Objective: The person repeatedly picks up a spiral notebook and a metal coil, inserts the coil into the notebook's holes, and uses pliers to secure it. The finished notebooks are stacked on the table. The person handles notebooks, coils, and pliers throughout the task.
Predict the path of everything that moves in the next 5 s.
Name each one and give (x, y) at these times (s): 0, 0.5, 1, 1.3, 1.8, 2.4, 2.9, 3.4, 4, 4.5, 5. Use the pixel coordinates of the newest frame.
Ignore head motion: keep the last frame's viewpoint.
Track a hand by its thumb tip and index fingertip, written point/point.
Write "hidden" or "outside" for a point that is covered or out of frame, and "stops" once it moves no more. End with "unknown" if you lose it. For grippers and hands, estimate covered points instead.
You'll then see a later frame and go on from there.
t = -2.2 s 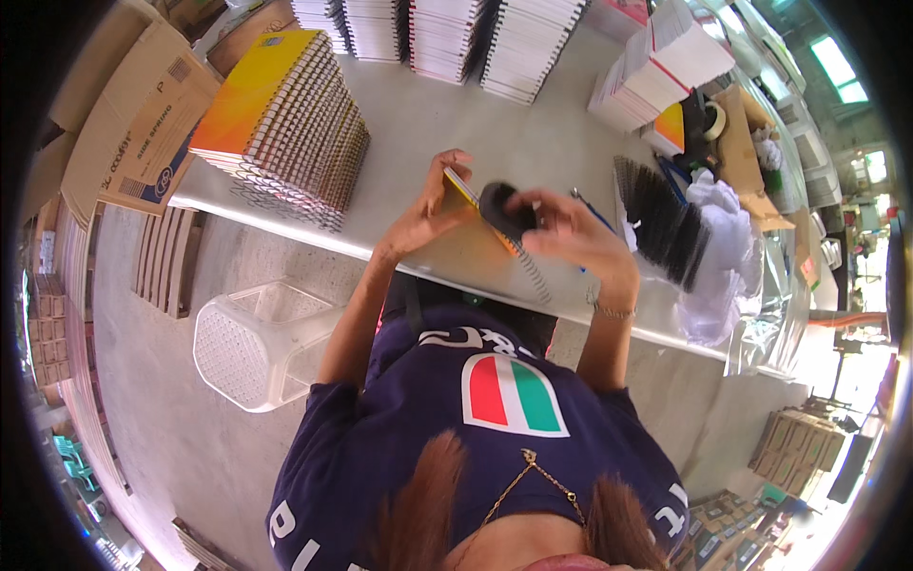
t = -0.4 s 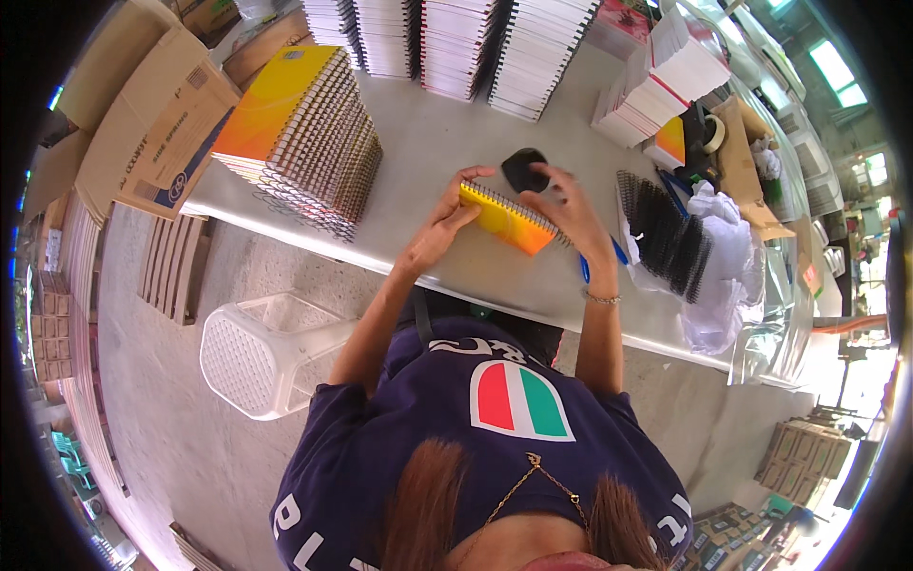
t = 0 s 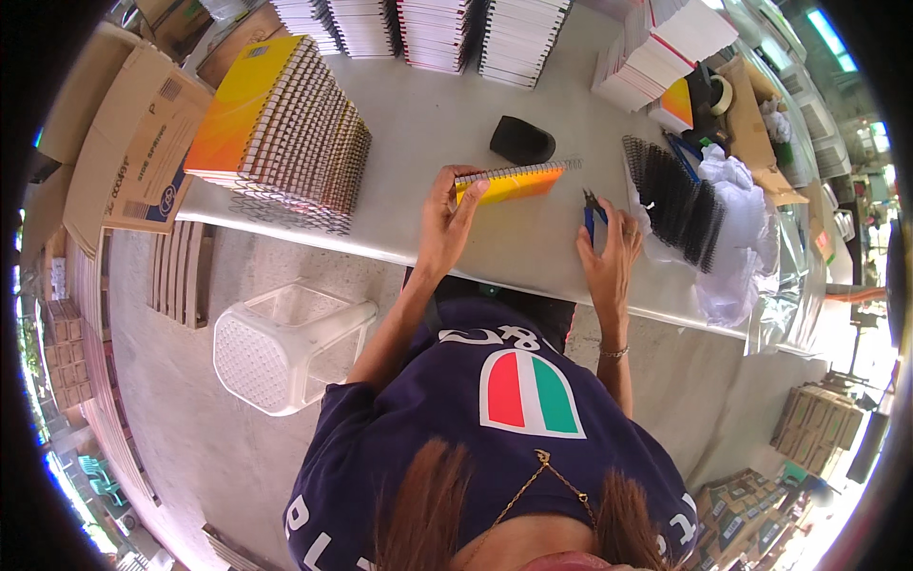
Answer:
blue-handled pliers: (593, 214) (486, 229) (483, 228) (481, 229) (519, 243) (581, 199) stops
yellow-orange notebook: (511, 186) (513, 190) (515, 184) (512, 180) (518, 181) (196, 98) (225, 102) (232, 108) (225, 104) stops
black spiral coil: (518, 170) (519, 178) (517, 170) (512, 165) (514, 164) (149, 102) (187, 102) (201, 106) hidden hidden hidden
left hand: (483, 186)/(479, 176) (478, 192)/(484, 177) (471, 193)/(474, 179) (468, 193)/(473, 177) (472, 205)/(479, 181) (133, 137)/(130, 127) (171, 135)/(174, 135) (179, 139)/(188, 141) outside unknown
right hand: (578, 234)/(598, 202) (484, 251)/(494, 206) (484, 248)/(489, 206) (482, 251)/(486, 208) (516, 236)/(495, 223) (578, 190)/(575, 178) (579, 189)/(576, 175) (584, 191)/(579, 176) (586, 190)/(585, 176) (665, 126)/(661, 112) (659, 118)/(666, 102)

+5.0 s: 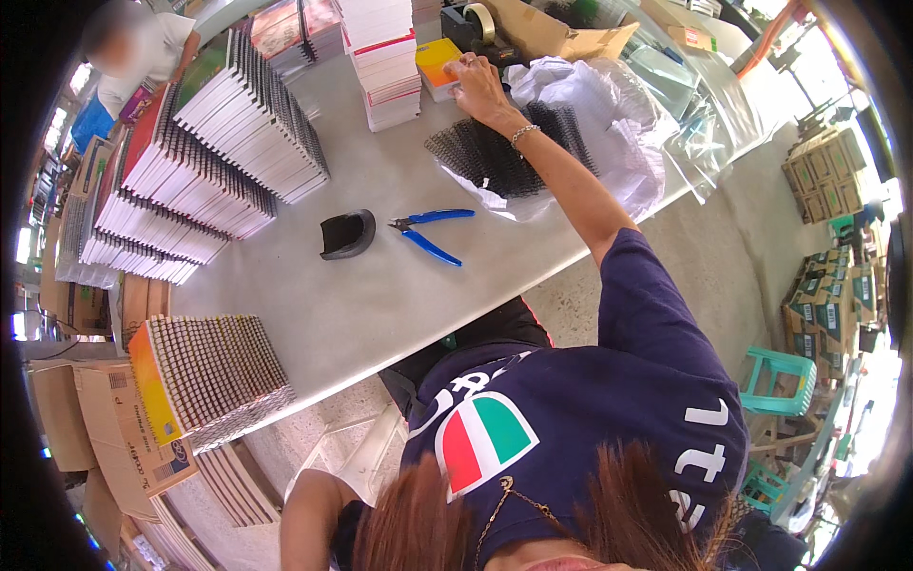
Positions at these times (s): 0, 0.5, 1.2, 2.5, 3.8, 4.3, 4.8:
yellow-orange notebook: (438, 60) (442, 59) (449, 318) (351, 308) (353, 306) (353, 305) (363, 323)
black spiral coil: hidden hidden hidden (467, 231) (413, 250) (414, 254) (417, 268)
right hand: (453, 90)/(446, 71) (468, 86)/(452, 73) (468, 259)/(453, 256) (448, 213)/(440, 195) (413, 261)/(403, 253) (411, 266)/(403, 257) (417, 276)/(405, 270)

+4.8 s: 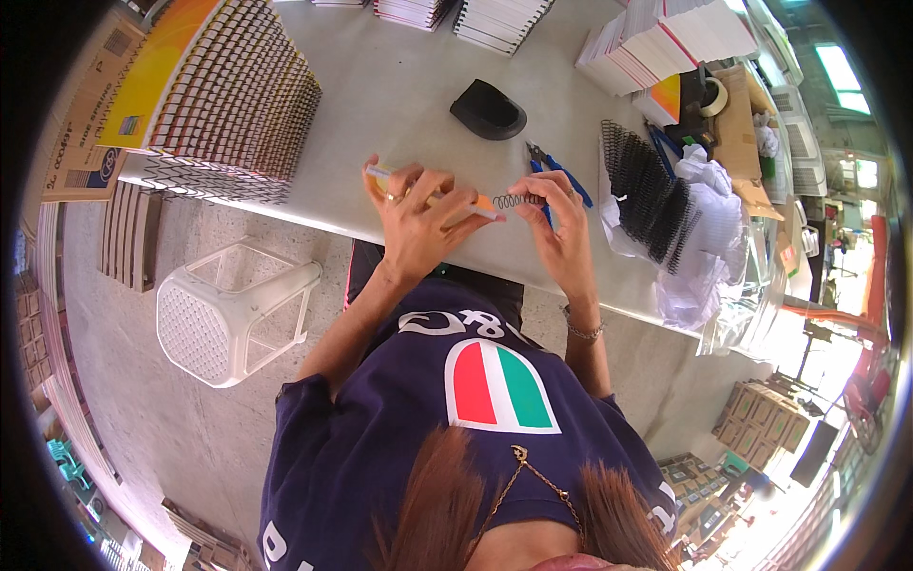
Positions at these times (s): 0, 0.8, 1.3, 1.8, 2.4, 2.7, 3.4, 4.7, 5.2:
black rubber pad: (488, 110) (488, 110) (488, 110) (488, 110) (477, 103) (481, 106) (491, 171) (452, 186) (492, 118)
yellow-orange notebook: (432, 196) (423, 209) (425, 194) (437, 175) (407, 164) (415, 166) (428, 161) (415, 170) (462, 159)
black spiral coil: (525, 201) (519, 240) (525, 231) (534, 181) (495, 214) (497, 218) (491, 213) (461, 216) (471, 145)
left hand: (484, 221)/(469, 203) (457, 253)/(459, 228) (465, 226)/(458, 206) (461, 176)/(440, 135) (436, 192)/(390, 135) (443, 199)/(395, 136) (445, 195)/(407, 133) (443, 207)/(413, 110) (437, 159)/(420, 131)
right hand: (517, 207)/(515, 193) (506, 251)/(495, 239) (505, 238)/(500, 223) (502, 181)/(506, 173) (465, 125)/(474, 80) (477, 141)/(468, 88) (501, 209)/(486, 158) (466, 221)/(447, 169) (526, 159)/(555, 118)

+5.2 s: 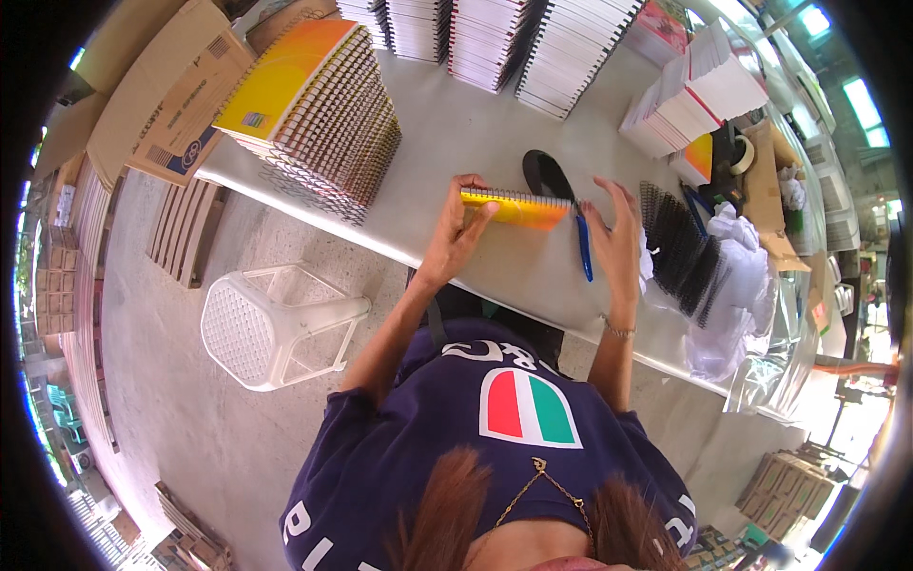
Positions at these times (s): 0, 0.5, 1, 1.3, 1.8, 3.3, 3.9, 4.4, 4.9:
blue-handled pliers: (583, 243) (546, 254) (488, 252) (504, 280) (595, 236) (606, 244) stops
yellow-orange notebook: (516, 211) (513, 222) (521, 212) (526, 210) (311, 69) (281, 72) stops
black spiral coil: (525, 198) (529, 213) (528, 200) (529, 194) (332, 24) hidden hidden hidden hidden
yellow-orange notebook: (698, 156) (698, 156) (698, 156) (698, 156) (698, 156) (698, 148) (587, 308) (525, 227) (490, 229)
black spiral coil: hidden hidden hidden hidden hidden hidden hidden (712, 290) (736, 285)
left hand: (495, 208)/(482, 182) (490, 215)/(485, 201) (470, 222)/(483, 201) (479, 226)/(489, 202) (206, 90)/(219, 41) (479, 239)/(538, 216) (591, 242)/(608, 258) (503, 222)/(528, 207) (504, 248)/(519, 228)
right hand: (572, 215)/(597, 178) (528, 278)/(553, 237) (483, 274)/(493, 232) (513, 261)/(488, 249) (588, 241)/(601, 217) (686, 170)/(686, 155) (658, 277)/(653, 264) (701, 309)/(711, 311) (739, 303)/(742, 304)

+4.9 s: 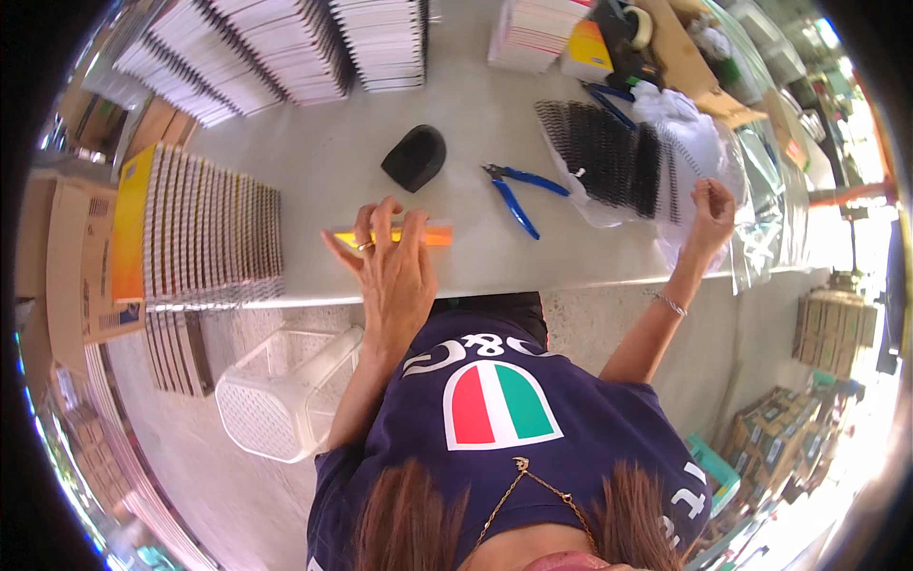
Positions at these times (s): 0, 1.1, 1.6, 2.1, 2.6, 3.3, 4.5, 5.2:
black rubber pad: (414, 157) (414, 157) (414, 157) (414, 157) (434, 163) (467, 215) (389, 222) (405, 184)
blue-handled pliers: (519, 191) (519, 191) (519, 191) (519, 191) (519, 191) (519, 191) (519, 191) (520, 213)
yellow-orange notebook: (392, 237) (391, 241) (386, 240) (395, 239) (397, 238) (400, 232) (379, 241) (416, 230)
black spiral coil: (690, 163) (482, 221) (502, 207) (484, 240) (487, 247) (461, 232) (433, 247) (434, 209)
left hand: (418, 245)/(421, 220) (448, 233)/(422, 216) (416, 226)/(361, 202) (429, 241)/(367, 211) (435, 242)/(374, 198) (437, 238)/(378, 192) (423, 250)/(346, 184) (387, 231)/(380, 219)
right hand: (702, 181)/(706, 179) (471, 231)/(470, 221) (455, 218)/(455, 204) (443, 251)/(442, 231) (456, 170)/(440, 147) (509, 215)/(499, 219) (406, 217)/(412, 202) (500, 225)/(518, 183)

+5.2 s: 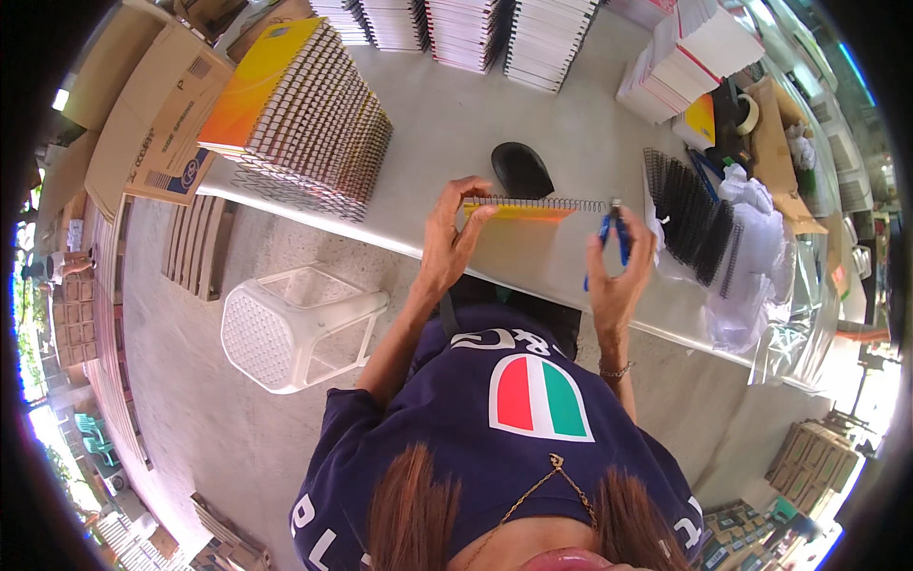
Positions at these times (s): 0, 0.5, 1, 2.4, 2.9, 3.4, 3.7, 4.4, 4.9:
blue-handled pliers: (612, 236) (505, 246) (496, 249) (609, 197) (616, 203) stops
yellow-orange notebook: (519, 213) (527, 208) (526, 207) (242, 66) (259, 79) (250, 77) stops
black spiral coil: (536, 203) (536, 194) (532, 193) (204, 46) (227, 73) hidden hidden hidden hidden
yellow-orange notebook: (699, 117) (699, 117) (699, 117) (699, 117) (699, 117) (699, 117) (694, 109) (558, 190) (471, 212)
left hand: (487, 204)/(483, 191) (486, 209)/(484, 197) (483, 210)/(485, 194) (174, 96)/(173, 91) (199, 116)/(204, 116) (146, 185)/(140, 178) (330, 210)/(332, 199) (561, 192)/(571, 176) (464, 208)/(474, 190)
right hand: (587, 240)/(617, 210) (502, 269)/(515, 223) (494, 271)/(505, 226) (600, 198)/(607, 180) (628, 197)/(631, 183) (750, 119)/(749, 119) (681, 127)/(691, 112) (596, 268)/(590, 233) (728, 278)/(736, 285)

